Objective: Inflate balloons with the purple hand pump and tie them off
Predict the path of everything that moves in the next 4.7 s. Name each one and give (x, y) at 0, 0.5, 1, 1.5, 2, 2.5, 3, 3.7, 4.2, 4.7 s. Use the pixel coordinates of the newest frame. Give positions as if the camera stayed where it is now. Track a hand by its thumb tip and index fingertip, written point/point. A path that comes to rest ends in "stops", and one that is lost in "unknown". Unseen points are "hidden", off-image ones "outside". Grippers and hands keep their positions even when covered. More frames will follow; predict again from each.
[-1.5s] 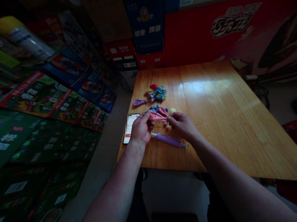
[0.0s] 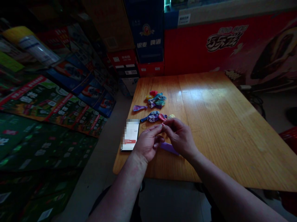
pink balloon: (163, 125) (150, 120) (141, 121) (140, 121) (150, 122) (153, 124) (157, 124) (156, 123) (156, 122) (140, 117)
purple hand pump: (169, 148) (169, 148) (164, 146) (168, 140) (167, 141) (169, 142) (171, 141) (171, 141) (170, 139) (159, 129)
left hand: (164, 125)/(164, 124) (162, 125)/(161, 124) (146, 120)/(146, 119) (146, 122)/(143, 119) (156, 125)/(153, 122) (160, 126)/(157, 123) (164, 127)/(163, 125) (164, 130)/(164, 124) (164, 125)/(167, 123) (149, 117)/(151, 116)
right hand: (163, 126)/(163, 127) (160, 130)/(160, 129) (160, 145)/(164, 143) (166, 142)/(170, 143) (163, 143)/(167, 144) (162, 140)/(165, 142) (163, 137)/(167, 140) (164, 136)/(164, 139) (165, 132)/(165, 139) (166, 131)/(167, 136)

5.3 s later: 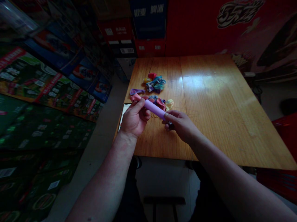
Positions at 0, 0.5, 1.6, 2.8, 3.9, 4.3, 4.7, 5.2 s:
pink balloon: (135, 97) (136, 98) (137, 98) (139, 99) (143, 101) stops
purple hand pump: (155, 110) (156, 110) (157, 111) (158, 112) (158, 115) stops
left hand: (145, 99)/(147, 98) (145, 98)/(148, 99) (146, 98)/(149, 99) (147, 100)/(150, 100) (151, 102)/(153, 103) stops
right hand: (162, 114)/(163, 118) (163, 114)/(163, 120) (159, 118)/(161, 122) (158, 120)/(160, 121) (158, 125)/(162, 127) stops

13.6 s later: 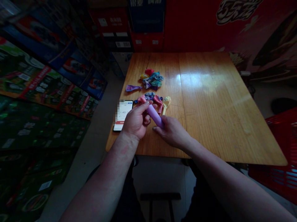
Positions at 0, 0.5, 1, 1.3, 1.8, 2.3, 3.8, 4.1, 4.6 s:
pink balloon: (142, 99) (142, 99) (141, 99) (143, 98) (141, 100) (140, 116) outside hidden outside
purple hand pump: (155, 117) (156, 116) (156, 115) (157, 114) (157, 117) (157, 140) outside outside outside
left hand: (149, 102)/(152, 103) (149, 102)/(152, 103) (150, 101)/(151, 102) (149, 101)/(153, 100) (148, 102)/(152, 102) (144, 121)/(150, 119) outside unknown
right hand: (154, 128)/(156, 126) (154, 128)/(157, 126) (156, 126)/(158, 125) (156, 125)/(158, 124) (156, 120)/(157, 126) (160, 139)/(153, 144) outside outside outside

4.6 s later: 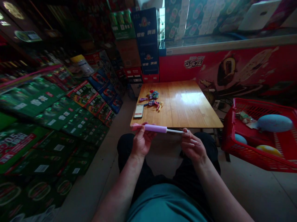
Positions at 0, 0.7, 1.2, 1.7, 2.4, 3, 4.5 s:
pink balloon: (137, 128) (136, 129) (139, 130) (135, 129) (135, 127) (135, 127) (132, 132)
purple hand pump: (156, 128) (158, 130) (164, 135) (162, 132) (163, 130) (162, 130) (157, 133)
left hand: (146, 126)/(148, 124) (149, 129)/(150, 127) (152, 131)/(154, 130) (150, 129)/(152, 127) (152, 128)/(153, 126) (151, 128)/(152, 126) (145, 130)/(147, 129)
right hand: (183, 132)/(184, 130) (185, 133)/(185, 131) (176, 137)/(176, 135) (177, 133)/(177, 132) (177, 131)/(177, 130) (177, 132)/(177, 130) (181, 135)/(181, 132)

